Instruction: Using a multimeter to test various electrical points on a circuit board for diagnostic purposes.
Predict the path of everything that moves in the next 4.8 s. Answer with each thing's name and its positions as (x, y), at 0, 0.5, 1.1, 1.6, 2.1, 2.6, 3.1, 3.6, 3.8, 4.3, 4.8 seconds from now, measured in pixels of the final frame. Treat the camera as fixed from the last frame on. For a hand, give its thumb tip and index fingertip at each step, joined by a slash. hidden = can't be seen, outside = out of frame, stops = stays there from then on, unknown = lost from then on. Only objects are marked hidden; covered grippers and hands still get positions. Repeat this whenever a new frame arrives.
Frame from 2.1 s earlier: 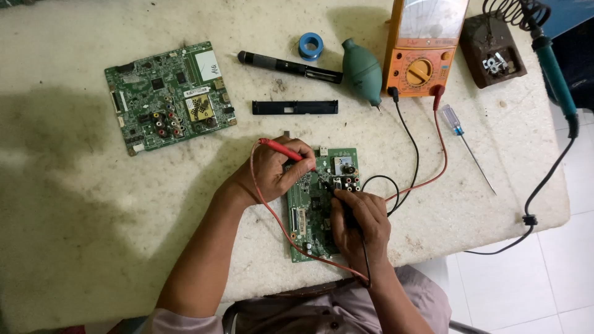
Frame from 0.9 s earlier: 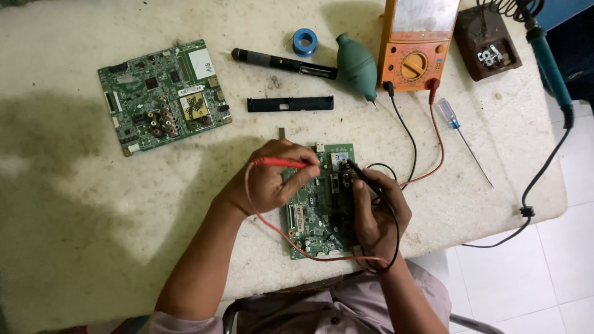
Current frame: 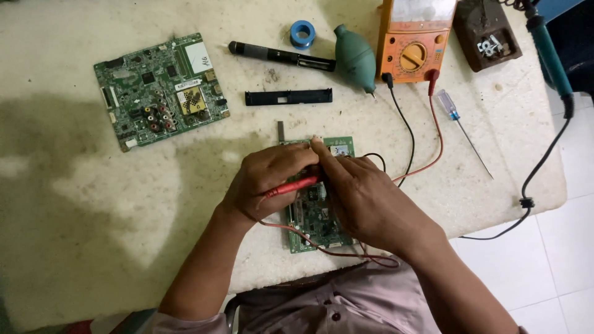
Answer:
red multimeter probe: (293, 186) (290, 191) (447, 183) (352, 218) (365, 235) (353, 207) stops
black multimeter probe: hidden hidden (267, 152) (231, 174) (270, 150) (286, 152) (288, 153) stops
left hand: (304, 180)/(317, 158) (319, 178)/(321, 162) (286, 155)/(291, 146) (216, 165)/(236, 169) (284, 157)/(287, 147) (304, 156)/(305, 151) (306, 158)/(307, 156) stops
right hand: (328, 191)/(313, 138) (336, 192)/(321, 138) (440, 160)/(440, 161) (332, 209)/(325, 191) (340, 216)/(326, 195) (329, 190)/(329, 178) stops

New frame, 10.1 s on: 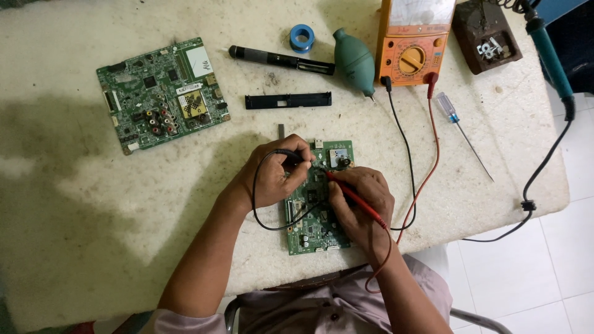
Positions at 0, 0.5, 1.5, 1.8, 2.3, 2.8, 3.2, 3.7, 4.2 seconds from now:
red multimeter probe: (356, 199) (357, 198) (356, 202) (355, 202) (356, 202) (355, 202) (355, 202) (355, 202) (358, 214)
left hand: (307, 159)/(309, 158) (306, 157)/(309, 156) (310, 158)/(310, 155) (311, 160)/(311, 157) (310, 157)/(310, 154) (309, 157)/(309, 156) (308, 160)/(309, 157) (307, 157)/(309, 155) (301, 160)/(297, 151)

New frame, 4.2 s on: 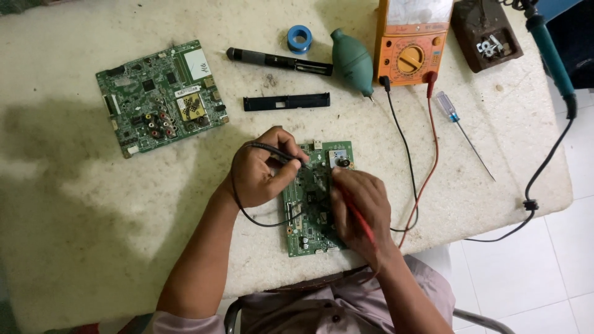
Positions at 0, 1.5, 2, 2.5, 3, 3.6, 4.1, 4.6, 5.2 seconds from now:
red multimeter probe: (357, 216) (369, 189) (398, 184) (384, 175) (415, 191) (380, 193) (382, 195) (378, 194) (379, 189)
black multimeter probe: (281, 154) (275, 160) (264, 157) (265, 152) (284, 154) (301, 160) (303, 162) (300, 161) (306, 161)
green circuit board with metal tab: (320, 198) (329, 209) (336, 216) (322, 170) stops
left hand: (300, 162)/(295, 153) (298, 173)/(298, 160) (287, 171)/(286, 157) (289, 165)/(285, 153) (305, 160)/(305, 151) (321, 159)/(327, 143) (320, 162)/(328, 149) (318, 161)/(324, 150) (320, 159)/(331, 147)
right hand: (331, 194)/(331, 176) (336, 204)/(358, 180) (357, 191)/(383, 179) (361, 158)/(377, 166) (403, 186)/(395, 169) (366, 181)/(368, 176) (367, 185)/(365, 177) (364, 187)/(365, 175) (362, 181)/(362, 171)

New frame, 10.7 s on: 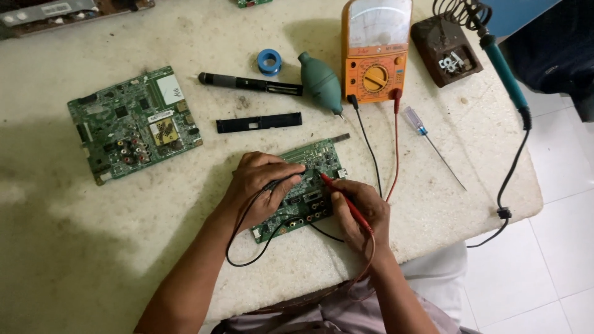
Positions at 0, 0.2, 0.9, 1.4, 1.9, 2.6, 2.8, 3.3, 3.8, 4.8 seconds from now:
red multimeter probe: (348, 204) (347, 204) (345, 201) (348, 198) (347, 198) (348, 197) (347, 197) (357, 184) stops
black multimeter probe: (283, 179) (282, 179) (279, 171) (281, 171) (281, 171) (281, 172) (281, 172) (213, 179) (199, 186) (244, 180)
left hand: (295, 176)/(304, 166) (294, 176)/(302, 164) (294, 166)/(301, 159) (295, 167)/(303, 158) (294, 166)/(304, 158) (293, 167)/(302, 156) (294, 167)/(304, 156) (228, 174)/(235, 167) (215, 179)/(218, 174) (259, 173)/(260, 171)
right hand: (333, 195)/(332, 185) (331, 195)/(330, 184) (332, 191)/(328, 182) (335, 189)/(330, 181) (336, 187)/(329, 180) (334, 187)/(328, 179) (334, 186)/(327, 179) (335, 177)/(339, 167) (328, 184)/(342, 180) (328, 183)/(337, 171)

